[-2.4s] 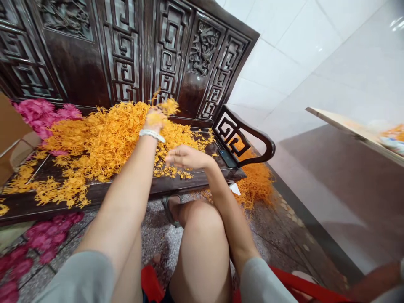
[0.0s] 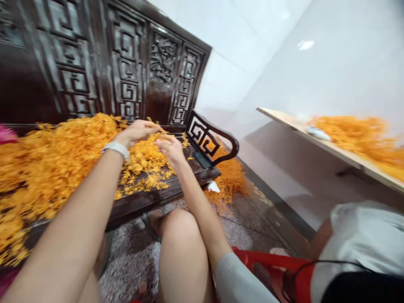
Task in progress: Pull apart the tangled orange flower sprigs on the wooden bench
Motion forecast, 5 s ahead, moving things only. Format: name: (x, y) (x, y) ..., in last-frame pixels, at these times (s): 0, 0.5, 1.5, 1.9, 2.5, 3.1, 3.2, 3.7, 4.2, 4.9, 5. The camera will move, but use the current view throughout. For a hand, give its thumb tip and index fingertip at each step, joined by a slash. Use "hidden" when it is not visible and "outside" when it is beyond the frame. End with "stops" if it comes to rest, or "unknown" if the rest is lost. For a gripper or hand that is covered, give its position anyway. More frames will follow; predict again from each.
orange flower sprig: (159, 130) (127, 117) (167, 129) (160, 133) (140, 134) (125, 129) (127, 128) (123, 136) (126, 134) (132, 139) (130, 143)
left hand: (163, 125)/(159, 131) (119, 109)/(126, 115) (162, 136)/(151, 134) (162, 135)/(153, 136) (134, 127)/(130, 132) (119, 117)/(125, 127) (123, 117)/(126, 129) (122, 119)/(120, 132) (128, 120)/(128, 135) (124, 115)/(124, 132) (120, 115)/(120, 133)
right hand: (153, 143)/(158, 141) (197, 132)/(187, 133) (162, 129)/(165, 131) (156, 138)/(158, 136) (148, 124)/(143, 121) (130, 125)/(130, 123) (132, 122)/(132, 122) (143, 114)/(144, 117) (124, 133)/(127, 130) (126, 122)/(131, 129) (127, 120)/(132, 129)

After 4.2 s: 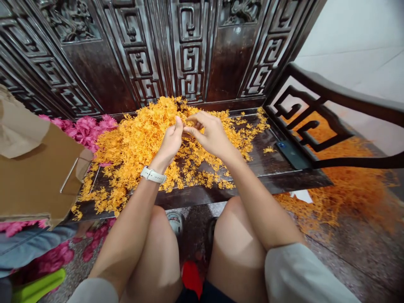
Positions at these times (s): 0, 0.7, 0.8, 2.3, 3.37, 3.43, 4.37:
orange flower sprig: (184, 131) (191, 139) (189, 145) (189, 138) (212, 144) (210, 141) (194, 140)
left hand: (187, 113)/(187, 131) (182, 108)/(183, 129) (177, 107)/(179, 130) (182, 126)/(174, 125) (201, 141)/(192, 132) (201, 140)/(192, 132) (195, 122)/(191, 125)
right hand: (183, 131)/(186, 126) (184, 118)/(190, 126) (186, 116)/(192, 126) (190, 127)/(196, 132) (221, 100)/(226, 116) (221, 100)/(225, 116) unknown

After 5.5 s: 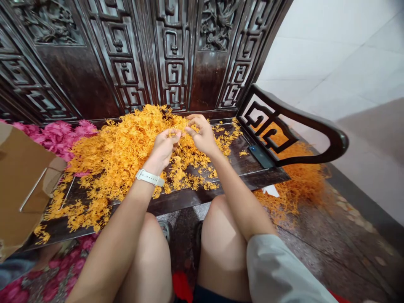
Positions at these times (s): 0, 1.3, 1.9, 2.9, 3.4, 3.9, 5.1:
orange flower sprig: (181, 130) (161, 137) (160, 133) (177, 132) (185, 143) (174, 135) (173, 135)
left hand: (183, 133)/(179, 133) (153, 112)/(155, 115) (150, 114)/(155, 120) (165, 118)/(167, 125) (180, 126)/(183, 133) (162, 117)/(167, 127) (162, 119)/(165, 128)
right hand: (185, 126)/(188, 128) (188, 127)/(187, 136) (217, 114)/(215, 125) (189, 110)/(188, 119) unknown

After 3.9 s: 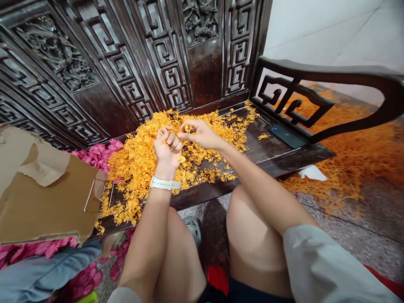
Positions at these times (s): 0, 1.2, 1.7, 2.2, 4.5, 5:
orange flower sprig: (177, 135) (176, 135) (175, 134) (185, 128) hidden (192, 124)
left hand: (163, 122)/(168, 130) (164, 124)/(167, 131) (169, 123)/(170, 131) (175, 124)/(175, 130) unknown
right hand: (176, 139)/(181, 135) (199, 115)/(197, 112) (179, 141)/(180, 139) (194, 118)/(199, 120) (219, 202)/(219, 200) (239, 187)/(232, 165)

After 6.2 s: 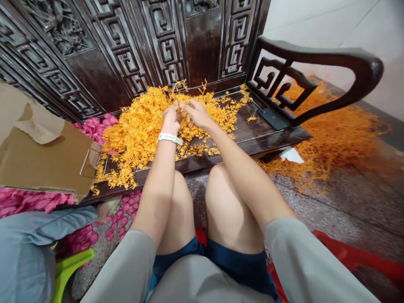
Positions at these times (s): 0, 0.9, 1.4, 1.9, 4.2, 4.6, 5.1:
orange flower sprig: (180, 99) (184, 108) (211, 96) (188, 104) hidden (167, 92) (156, 105)
left hand: (178, 97)/(178, 100) (172, 114)/(175, 105) (206, 105)/(202, 103) unknown
right hand: (180, 106)/(183, 108) (194, 110)/(196, 110) (206, 100)/(206, 104) (196, 96)/(196, 102) (189, 109)/(195, 106) (186, 101)/(187, 114) (200, 74)/(199, 89)

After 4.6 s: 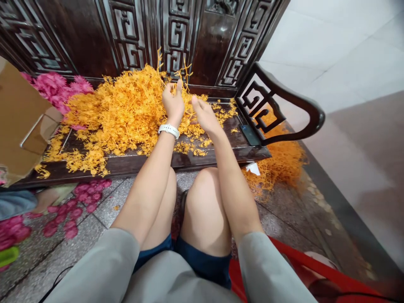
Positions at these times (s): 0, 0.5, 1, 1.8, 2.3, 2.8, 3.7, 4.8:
orange flower sprig: (173, 76) (155, 85) (183, 86) (191, 89) (183, 76) (170, 77) (178, 79) (279, 52)
left hand: (185, 72)/(177, 89) (156, 70)/(160, 86) (192, 81)/(186, 94) (197, 97)/(193, 107) (191, 79)/(187, 93) (190, 67)/(184, 86) (186, 70)/(180, 90) (152, 103)/(157, 104)
right hand: (193, 93)/(186, 106) (223, 70)/(211, 86) (186, 106)/(200, 93) (189, 121)/(194, 130) (207, 138)/(219, 146) (212, 106)/(212, 106) (281, 126)/(250, 113) (242, 108)/(225, 110)

